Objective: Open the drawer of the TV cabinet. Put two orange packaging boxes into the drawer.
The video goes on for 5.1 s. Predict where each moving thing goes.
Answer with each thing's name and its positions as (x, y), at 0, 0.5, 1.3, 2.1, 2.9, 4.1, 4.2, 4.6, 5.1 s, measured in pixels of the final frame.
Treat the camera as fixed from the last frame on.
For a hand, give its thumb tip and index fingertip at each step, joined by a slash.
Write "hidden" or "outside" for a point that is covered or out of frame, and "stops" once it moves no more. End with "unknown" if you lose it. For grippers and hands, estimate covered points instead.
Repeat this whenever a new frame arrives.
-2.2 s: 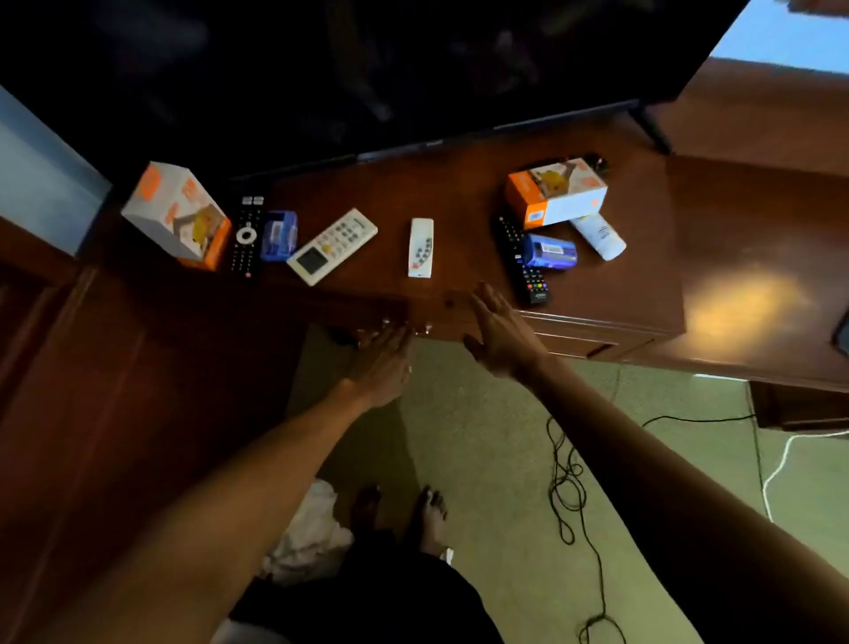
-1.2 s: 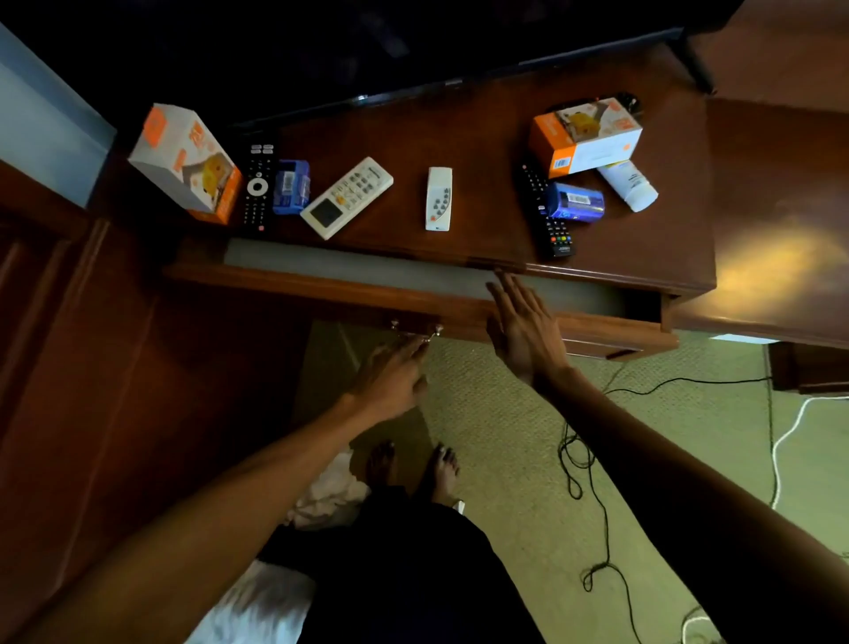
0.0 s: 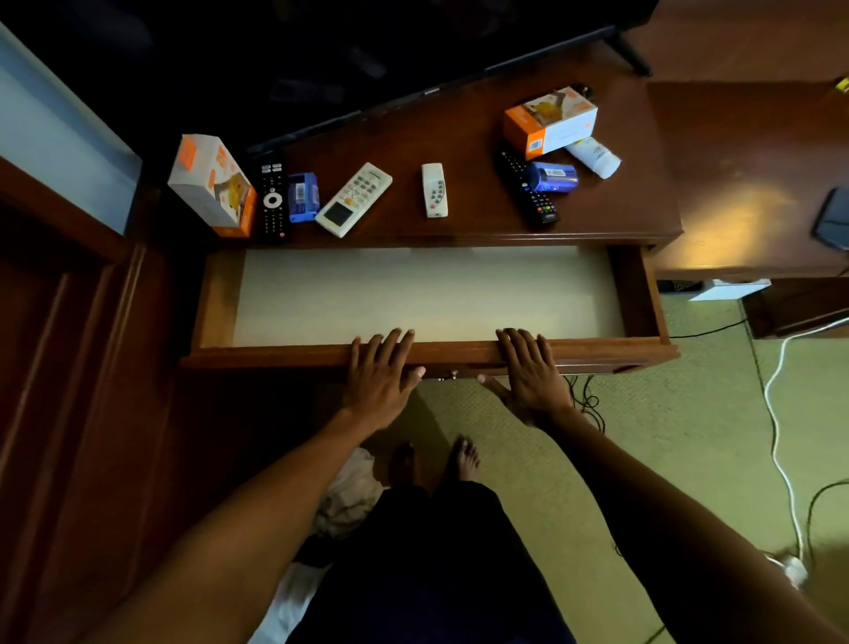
orange and white packaging box: (214, 186) (214, 186) (205, 151) (490, 62) (497, 59) (280, 306) (281, 309) (274, 322) (251, 323)
orange and white packaging box: (550, 122) (550, 122) (550, 122) (546, 118) (551, 88) (343, 300) (340, 306) (317, 317) (296, 319)
left hand: (420, 368)/(408, 332) (398, 330)/(394, 310) (214, 161)/(177, 108) (500, 35)/outside (494, 28)/outside (260, 288)/(276, 264) (263, 292)/(278, 271) (265, 311)/(277, 288) (247, 315)/(258, 282)
right hand: (482, 377)/(504, 333) (482, 335)/(490, 310) (335, 142)/(343, 142) (560, 106)/(596, 97) (563, 75)/(569, 50) (350, 278)/(347, 265) (347, 289)/(344, 276) (323, 320)/(326, 285) (298, 327)/(308, 287)

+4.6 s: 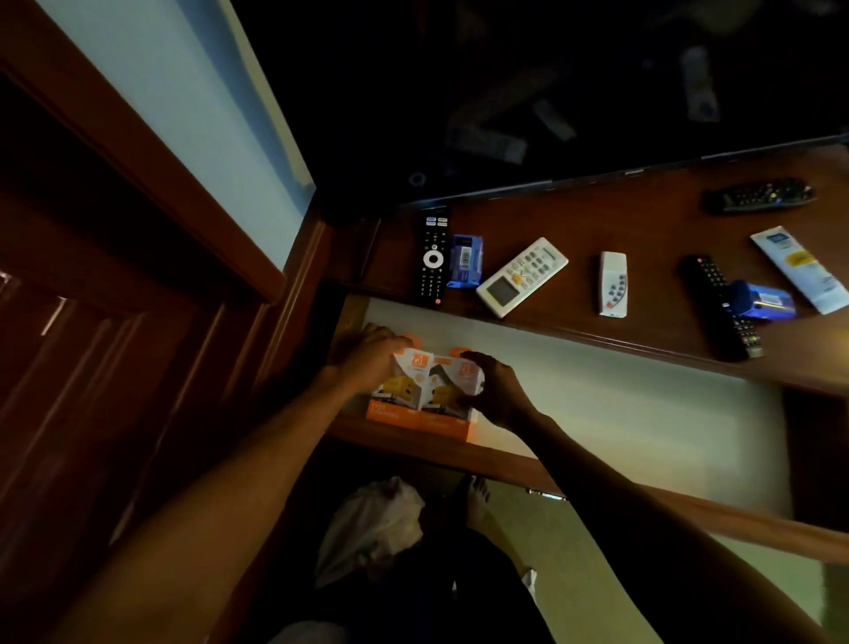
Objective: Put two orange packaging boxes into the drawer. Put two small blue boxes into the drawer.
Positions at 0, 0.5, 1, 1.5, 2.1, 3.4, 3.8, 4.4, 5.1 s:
orange and white packaging box: (401, 385) (379, 383) (367, 380) (368, 372) stops
orange and white packaging box: (451, 394) (428, 390) (412, 386) stops
small blue box: (466, 260) (466, 260) (466, 260) (464, 262) (509, 236) (523, 384) (470, 395) (456, 414) (458, 418)
small blue box: (761, 300) (761, 300) (761, 300) (761, 300) (761, 300) (598, 379) (514, 409) (482, 419) (484, 421)
left hand: (395, 373)/(410, 347) (376, 373)/(392, 337) (364, 368)/(383, 335) (462, 302)/(467, 231) (516, 267)/(528, 189) (526, 420)/(538, 349) (471, 420)/(479, 367) (444, 407)/(469, 391) (505, 337)/(501, 317)
right hand: (459, 401)/(465, 359) (429, 401)/(443, 355) (413, 399)/(432, 351) (533, 332)/(536, 325) (696, 310)/(710, 300) (597, 408)/(610, 371) (509, 431)/(521, 397) (492, 433)/(489, 395) (571, 347)/(575, 335)

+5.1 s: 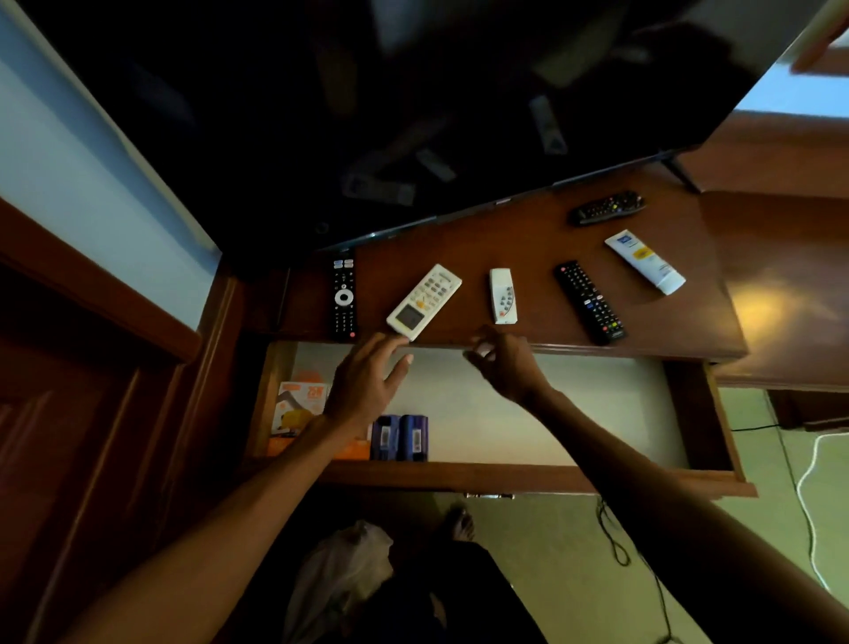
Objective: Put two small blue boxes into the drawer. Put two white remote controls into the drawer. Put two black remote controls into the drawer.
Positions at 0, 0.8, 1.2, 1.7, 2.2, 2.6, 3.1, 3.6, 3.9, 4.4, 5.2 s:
large white remote with display: (424, 301) (435, 280) (454, 355) (446, 417) (444, 422) stops
small white remote: (503, 296) (499, 283) (519, 331) (493, 409) (472, 416) (472, 432) stops
slim black remote with silver ring: (344, 297) (344, 297) (344, 297) (344, 297) (344, 297) (344, 297) (344, 297) (344, 297) (344, 297) (345, 294) (476, 339)
black remote with colored buttons: (590, 301) (590, 301) (590, 301) (590, 301) (590, 301) (590, 301) (590, 301) (589, 293) (556, 297) (440, 290) (560, 347)
left hand: (409, 355)/(405, 339) (420, 284)/(406, 247) (446, 317)/(449, 303) (440, 388)/(444, 379) (443, 387)/(449, 387) (442, 389)/(448, 384) (446, 384)/(451, 368) (499, 289)/(507, 278) (456, 285)/(462, 268) (368, 307)/(326, 282) (468, 368)/(463, 319)
right hand: (470, 354)/(474, 344) (497, 310)/(507, 259) (511, 354)/(520, 305) (488, 424)/(495, 383) (470, 430)/(474, 393) (474, 436)/(475, 400) (493, 412)/(490, 394) (579, 308)/(601, 272) (554, 322)/(571, 274) (442, 311)/(442, 267) (561, 363)/(565, 325)

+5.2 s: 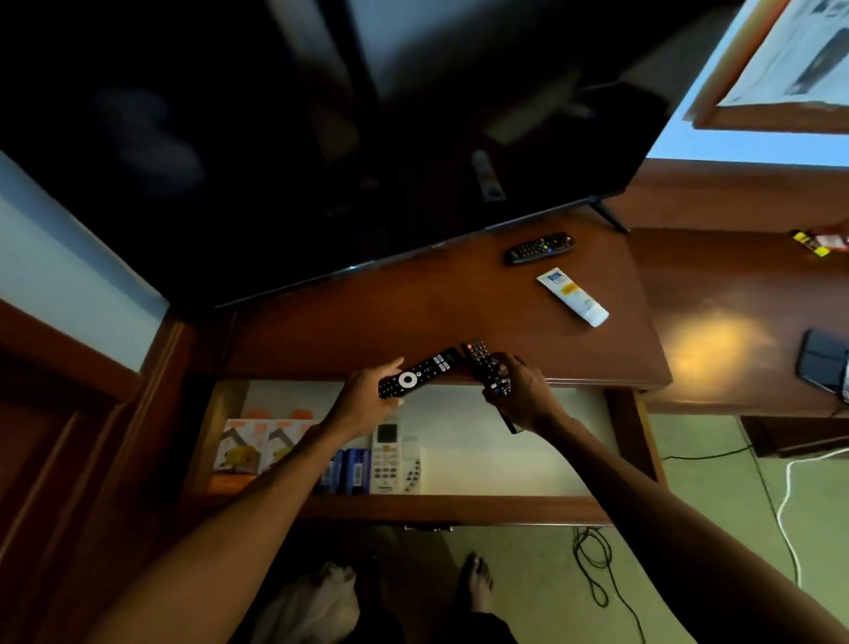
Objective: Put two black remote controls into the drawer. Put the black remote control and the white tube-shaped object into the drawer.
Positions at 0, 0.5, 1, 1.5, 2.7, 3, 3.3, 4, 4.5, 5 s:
slim black remote with silver ring: (414, 376) (450, 432) (472, 426) (458, 439) (438, 445) stops
black remote with colored buttons: (492, 381) (534, 441) (513, 441) (495, 448) (461, 448) stops
rounded black remote: (539, 248) (539, 248) (539, 248) (539, 248) (539, 248) (539, 248) (552, 247) (525, 278) (512, 384) (506, 424)
white tube: (573, 296) (573, 296) (573, 296) (573, 296) (573, 296) (573, 296) (576, 289) (602, 300) (602, 393) (574, 431)
left hand: (401, 403)/(397, 357) (437, 459)/(442, 418) (475, 456)/(466, 420) (447, 449)/(470, 420) (471, 374)/(471, 371) (525, 285)/(528, 273) (554, 260)/(557, 232) (531, 288)/(538, 257) (524, 407)/(527, 366) (520, 441)/(513, 408)
right hand: (487, 397)/(492, 360) (535, 458)/(532, 418) (511, 445)/(521, 421) (506, 465)/(499, 420) (506, 396)/(510, 388) (569, 305)/(577, 287) (574, 306)/(578, 269) (603, 319)/(604, 292) (599, 417)/(603, 383) (568, 453)/(575, 416)

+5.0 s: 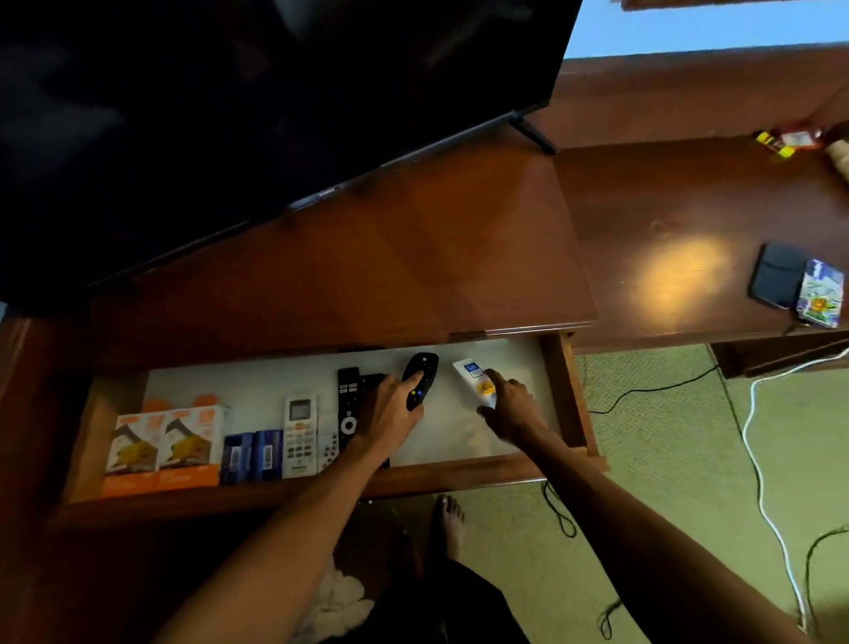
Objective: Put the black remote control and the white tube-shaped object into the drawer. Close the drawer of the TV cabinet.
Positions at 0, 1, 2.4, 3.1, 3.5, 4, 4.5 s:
wooden cabinet drawer: (338, 425) (338, 425) (338, 425) (340, 420) (338, 416) (340, 378) (346, 362)
rounded black remote: (417, 385) (401, 414) (397, 415) (375, 421) (375, 421) hidden hidden
white tube: (482, 386) (429, 416) (425, 419) (383, 430) (383, 430) hidden hidden
left hand: (424, 404)/(418, 368) (402, 425)/(401, 391) (393, 428)/(400, 396) (255, 531)/(270, 464) (249, 504)/(270, 439) (256, 409)/(252, 324) (257, 363)/(261, 303)
right hand: (478, 410)/(489, 369) (431, 437)/(432, 389) (420, 441)/(432, 394) (395, 509)/(390, 445) (391, 496)/(391, 420) (386, 405)/(393, 314) (392, 350)/(389, 290)

